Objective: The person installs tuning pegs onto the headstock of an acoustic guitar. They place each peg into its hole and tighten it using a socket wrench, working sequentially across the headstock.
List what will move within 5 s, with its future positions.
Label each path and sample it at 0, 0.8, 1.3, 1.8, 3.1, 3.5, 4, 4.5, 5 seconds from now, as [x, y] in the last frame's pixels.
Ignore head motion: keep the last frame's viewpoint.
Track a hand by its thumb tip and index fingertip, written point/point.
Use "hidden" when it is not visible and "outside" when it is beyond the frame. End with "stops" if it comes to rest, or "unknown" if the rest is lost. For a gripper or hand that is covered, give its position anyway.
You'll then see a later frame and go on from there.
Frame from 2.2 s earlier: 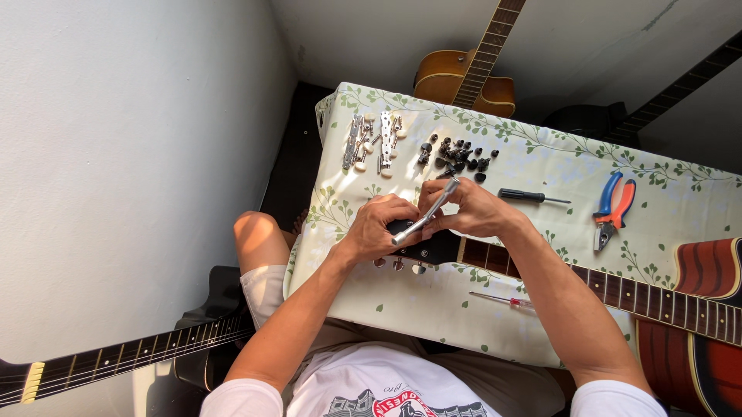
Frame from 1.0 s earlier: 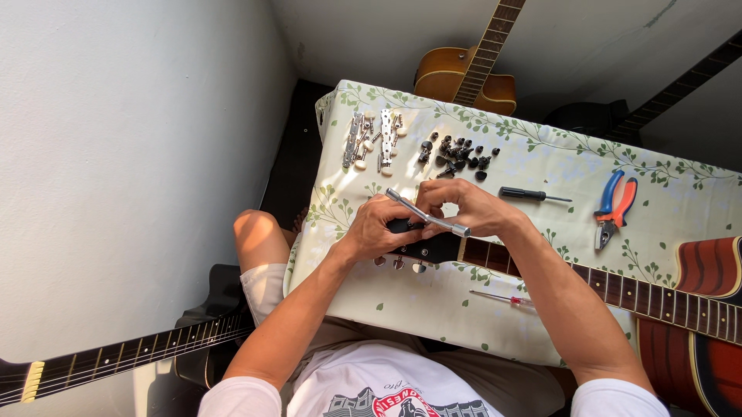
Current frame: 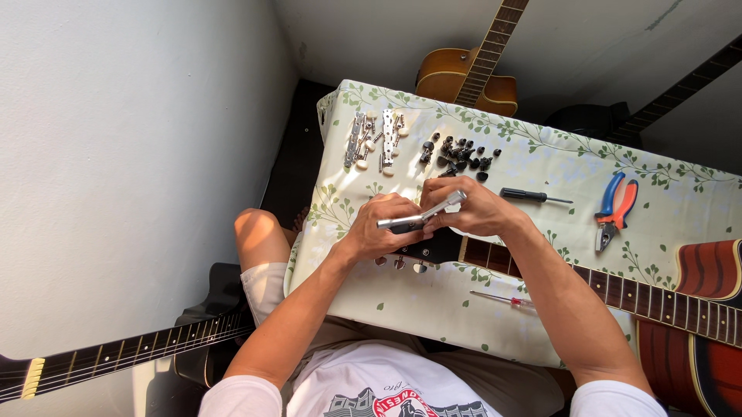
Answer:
Y-shaped metal socket wrench: [423, 217] [418, 204] [395, 196] [384, 206] [464, 174] [449, 204] [438, 219] stops
left hand: [429, 234]/[424, 224] [429, 233]/[421, 225] [386, 209]/[393, 206] [386, 222]/[385, 212] [431, 230]/[429, 221] [424, 226]/[428, 224] [428, 229]/[432, 220] [432, 230]/[430, 223] [427, 228]/[425, 226]
right hand: [418, 230]/[429, 225] [415, 221]/[432, 215] [389, 209]/[396, 206] [381, 217]/[387, 214] [472, 175]/[477, 173] [458, 202]/[461, 204] [443, 217]/[445, 221] [440, 224]/[434, 212] [425, 230]/[422, 226]

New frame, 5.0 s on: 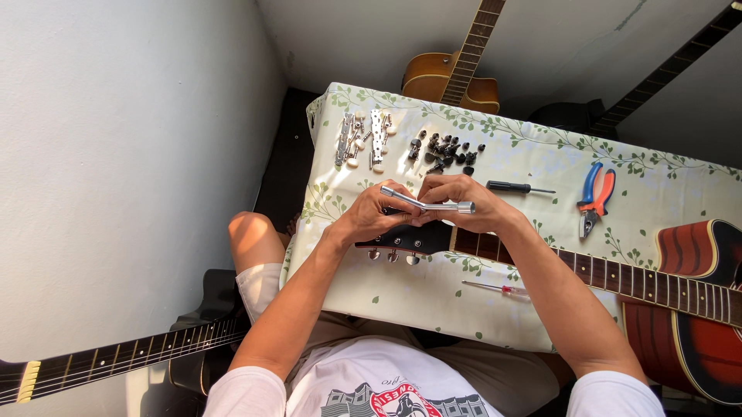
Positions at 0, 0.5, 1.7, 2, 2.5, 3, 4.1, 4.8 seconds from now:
Y-shaped metal socket wrench: [423, 207] [420, 205] [419, 209] [418, 206] [419, 206] [419, 208] [392, 200] [399, 199]
left hand: [418, 220]/[416, 218] [423, 224]/[414, 217] [420, 224]/[414, 213] [421, 224]/[412, 219] [421, 223]/[415, 220] [420, 224]/[417, 219] [395, 216]/[395, 211] [400, 217]/[398, 212]
right hand: [416, 218]/[413, 215] [414, 218]/[416, 220] [413, 218]/[421, 215] [410, 217]/[416, 219] [413, 216]/[409, 199] [410, 213]/[423, 208] [388, 204]/[392, 195] [397, 210]/[394, 202]

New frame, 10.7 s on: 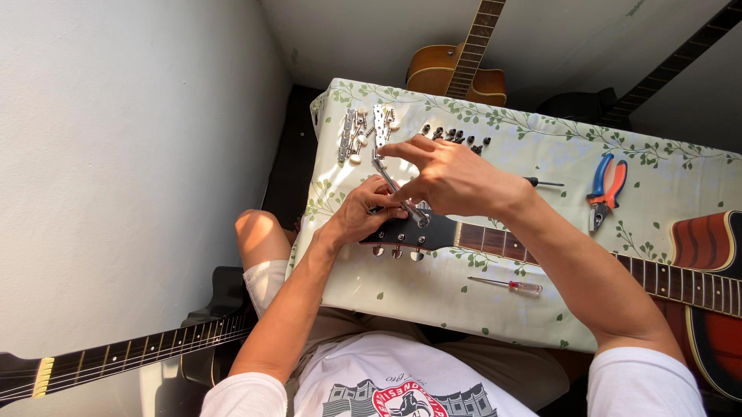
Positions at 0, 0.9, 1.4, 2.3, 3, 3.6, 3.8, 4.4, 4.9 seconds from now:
Y-shaped metal socket wrench: [398, 191] [396, 198] [395, 200] [397, 171] [392, 170] [384, 183] [381, 192] stops
left hand: [405, 213]/[408, 208] [402, 212]/[401, 217] [396, 208]/[390, 214] [351, 176]/[363, 170] [357, 179]/[366, 172] [391, 204]/[392, 195] [387, 207]/[384, 201] [386, 211]/[385, 205] [386, 214]/[389, 206]
right hand: [411, 196]/[399, 200] [396, 203]/[409, 207] [386, 198]/[403, 202] [395, 177]/[395, 172] [388, 175]/[386, 164] [392, 177]/[380, 193] [379, 186]/[379, 203] [425, 164]/[401, 154] [381, 203]/[374, 197]

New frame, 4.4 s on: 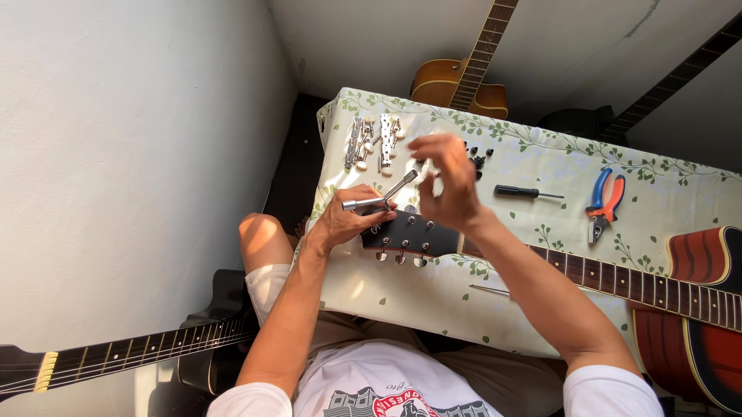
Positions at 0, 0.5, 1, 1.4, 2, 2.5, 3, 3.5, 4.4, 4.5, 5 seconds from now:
right hand: [432, 171]/[409, 160] [387, 208]/[380, 203] [381, 213]/[379, 208] [381, 208]/[381, 207] [380, 211]/[390, 206] [381, 206]/[391, 201] [380, 210]/[388, 203] [379, 207]/[379, 206] [381, 206]/[391, 200] [378, 207]/[387, 200] [380, 208]/[377, 202]

